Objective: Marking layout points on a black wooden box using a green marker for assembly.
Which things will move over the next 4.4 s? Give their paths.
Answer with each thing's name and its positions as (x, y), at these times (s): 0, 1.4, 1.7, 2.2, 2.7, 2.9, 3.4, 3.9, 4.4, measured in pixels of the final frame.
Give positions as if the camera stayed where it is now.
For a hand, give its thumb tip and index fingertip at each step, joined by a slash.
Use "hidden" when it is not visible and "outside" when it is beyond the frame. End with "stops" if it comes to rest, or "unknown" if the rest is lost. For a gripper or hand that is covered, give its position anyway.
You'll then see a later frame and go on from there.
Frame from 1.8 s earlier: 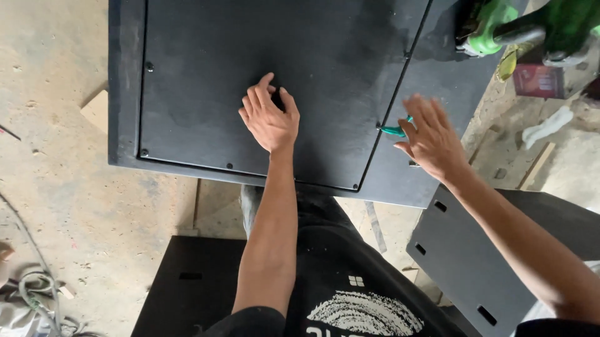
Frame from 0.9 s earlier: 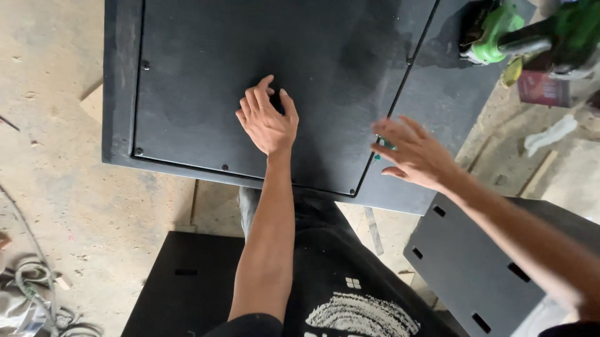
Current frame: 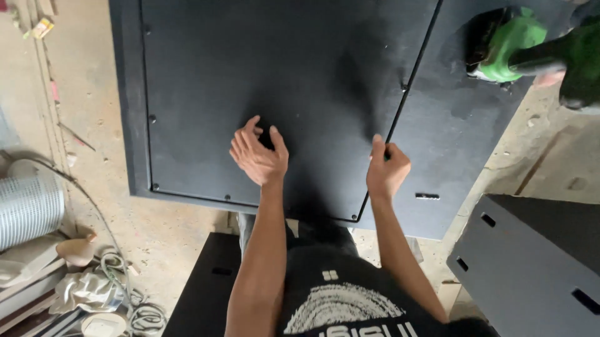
teal T-handle hex key: (387, 153) (394, 167) (399, 165) (400, 162) (459, 92) (446, 81) (429, 84) (423, 88) (429, 98)
right hand: (376, 140)/(374, 160) (382, 165)/(402, 173) (392, 171)/(408, 162) (386, 162)/(408, 174) (446, 90)/(465, 112) (431, 75)/(449, 100) (420, 94)/(438, 84) (429, 93)/(440, 83) (449, 112)/(452, 112)

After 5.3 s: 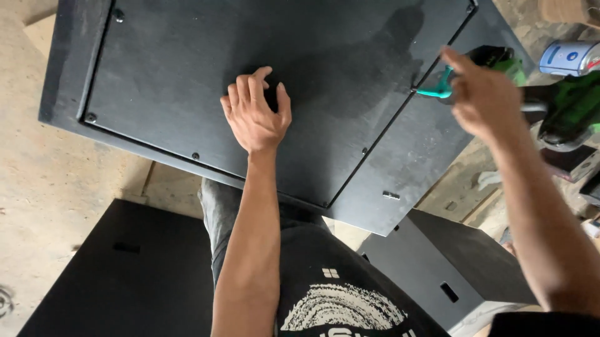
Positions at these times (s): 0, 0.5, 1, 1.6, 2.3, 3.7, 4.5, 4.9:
teal T-handle hex key: (438, 90) (434, 99) (423, 91) (430, 94) (415, 95) (415, 81) (422, 88) (425, 91)
right hand: (455, 89)/(442, 63) (452, 113)/(433, 115) (416, 120)/(409, 113) (440, 127)/(431, 122) (439, 91)/(452, 68) (425, 73)/(425, 90) (415, 97)/(426, 88) (407, 83)/(412, 99)

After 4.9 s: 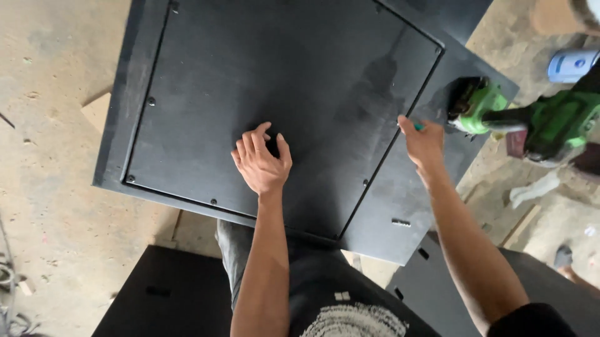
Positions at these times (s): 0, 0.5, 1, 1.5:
teal T-handle hex key: (418, 126) (416, 123) (413, 119) (410, 114)
right hand: (401, 121)/(408, 134) (424, 151)/(414, 141) (406, 161)/(415, 143) (398, 100)/(409, 122)

